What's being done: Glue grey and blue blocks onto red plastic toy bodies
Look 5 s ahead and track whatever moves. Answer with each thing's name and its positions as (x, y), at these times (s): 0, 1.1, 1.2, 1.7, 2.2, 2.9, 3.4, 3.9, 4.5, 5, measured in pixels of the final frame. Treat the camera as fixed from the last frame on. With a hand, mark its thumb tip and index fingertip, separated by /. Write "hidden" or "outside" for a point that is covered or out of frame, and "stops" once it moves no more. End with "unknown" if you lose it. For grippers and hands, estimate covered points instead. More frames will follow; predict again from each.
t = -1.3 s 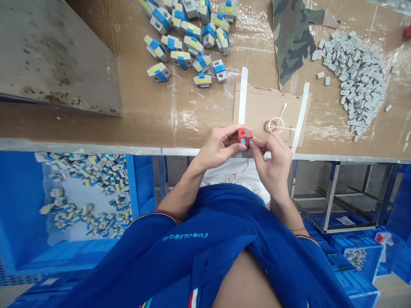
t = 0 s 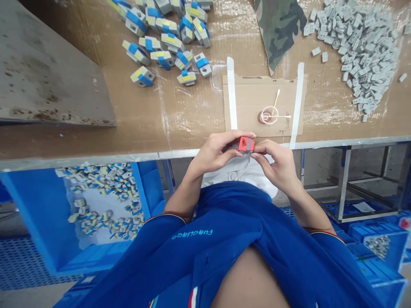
left hand: (247, 156)/(254, 138) (245, 156)/(253, 142) (245, 157)/(252, 140) (245, 150)/(251, 131) (247, 149)/(250, 141) (242, 150)/(254, 132) (242, 152)/(252, 138) (244, 152)/(251, 137) (245, 151)/(249, 139) (246, 148)/(249, 129)

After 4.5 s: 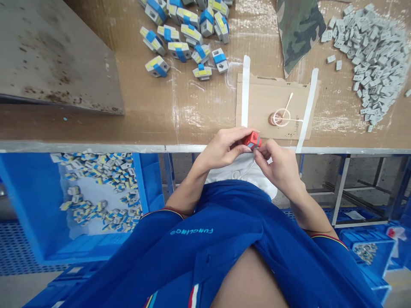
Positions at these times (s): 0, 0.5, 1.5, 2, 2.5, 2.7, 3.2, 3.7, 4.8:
left hand: (255, 151)/(259, 140) (256, 147)/(259, 129) (255, 151)/(259, 133) (254, 152)/(259, 132) (255, 152)/(263, 135) (254, 150)/(262, 135) (253, 155)/(262, 137) (253, 156)/(263, 139) (253, 161)/(249, 138)
right hand: (256, 152)/(259, 156) (256, 147)/(262, 153) (257, 149)/(261, 156) (256, 149)/(260, 156) (256, 151)/(260, 159) (256, 150)/(261, 159) (255, 153)/(260, 163) (256, 157)/(261, 165) (255, 156)/(256, 151)

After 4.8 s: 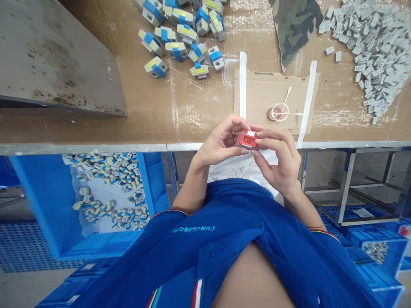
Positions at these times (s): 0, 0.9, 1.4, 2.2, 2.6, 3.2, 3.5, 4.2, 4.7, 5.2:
red plastic toy body: (247, 140) (252, 141) (254, 141) (253, 134) (254, 137) stops
cotton swab: (290, 114) (290, 114) (293, 109) (301, 111) (275, 135) (270, 134) (271, 135) (273, 141) (271, 141) (291, 113)
left hand: (252, 156)/(247, 133) (255, 155)/(259, 134) (255, 156)/(259, 135) (257, 149)/(257, 128) (259, 150)/(259, 132) (259, 148)/(258, 134) stops
right hand: (253, 151)/(253, 145) (290, 125)/(305, 105) (296, 112)/(293, 108) (312, 108)/(308, 110) (278, 138)/(280, 134) (274, 138)/(274, 134) (271, 140)/(271, 135) (278, 143)/(275, 142) (269, 144)/(266, 141) (301, 114)/(297, 111)

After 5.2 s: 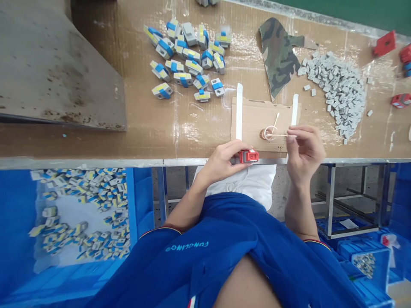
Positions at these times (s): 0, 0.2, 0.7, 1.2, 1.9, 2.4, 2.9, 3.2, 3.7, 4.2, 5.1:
red plastic toy body: (249, 157) (248, 156) (248, 156) (247, 155) (242, 151) (240, 151) (242, 155) (243, 154) (245, 155) (245, 156) (249, 176)
grey, blue and yellow block: (218, 87) (218, 87) (218, 87) (218, 87) (259, 84) (268, 167) (271, 166) (266, 165) (261, 158) (256, 155) (253, 167)
left hand: (252, 164)/(253, 153) (252, 164)/(253, 152) (251, 166)/(252, 152) (251, 164)/(251, 150) (248, 164)/(250, 147) (243, 163)/(249, 145) (243, 167)/(251, 147) (246, 168)/(252, 147) (250, 169)/(253, 150) (251, 167)/(251, 154) (251, 188)/(257, 161)
right hand: (289, 136)/(286, 134) (275, 139)/(273, 130) (332, 108)/(329, 108) (269, 77)/(265, 77) (251, 91)/(242, 76) (270, 172)/(267, 156) (267, 171)/(266, 157) (260, 172)/(261, 157) (257, 165)/(262, 149) (252, 161)/(256, 155) (247, 179)/(253, 156)

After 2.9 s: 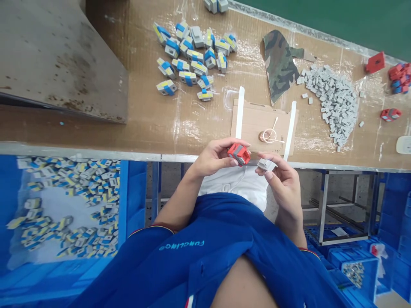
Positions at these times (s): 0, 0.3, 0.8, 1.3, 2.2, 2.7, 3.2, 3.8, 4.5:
red plastic toy body: (240, 154) (241, 154) (243, 155) (243, 156) (245, 175) (251, 224) (235, 225) (226, 175) (217, 162)
grey, blue and yellow block: (266, 166) (262, 165) (258, 158) (253, 155) (249, 165) (255, 208) (239, 206) (229, 160) (221, 148)
left hand: (240, 166)/(248, 147) (243, 167)/(250, 148) (246, 168)/(250, 151) (248, 166)/(248, 155) (246, 188)/(254, 161) (252, 232)/(258, 205) (236, 241)/(239, 200) (224, 186)/(230, 152) (216, 173)/(221, 141)
right hand: (263, 171)/(262, 157) (256, 171)/(258, 157) (254, 165)/(259, 150) (249, 161)/(253, 156) (243, 179)/(250, 156) (249, 223)/(262, 215) (236, 223)/(244, 213) (224, 182)/(235, 157) (218, 167)/(224, 144)

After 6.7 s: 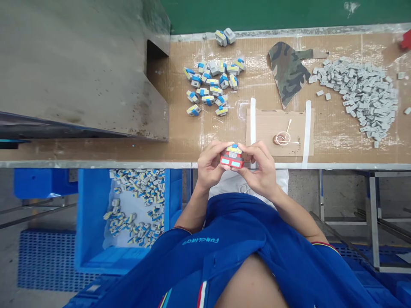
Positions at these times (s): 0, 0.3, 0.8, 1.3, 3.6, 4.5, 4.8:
red plastic toy body: (231, 161) (231, 163) (231, 167) (228, 165) (232, 160) (240, 175) (238, 176)
grey, blue and yellow block: (234, 151) (233, 152) (234, 155) (230, 154) (235, 151) (244, 162) (242, 163)
left hand: (232, 170)/(234, 144) (231, 174)/(230, 146) (232, 177)/(232, 150) (227, 178)/(229, 149) unknown
right hand: (235, 164)/(235, 148) (235, 165)/(234, 150) (237, 167)/(235, 152) (232, 168)/(232, 152) (227, 166)/(226, 149) (244, 179)/(247, 158) (241, 181)/(244, 159)

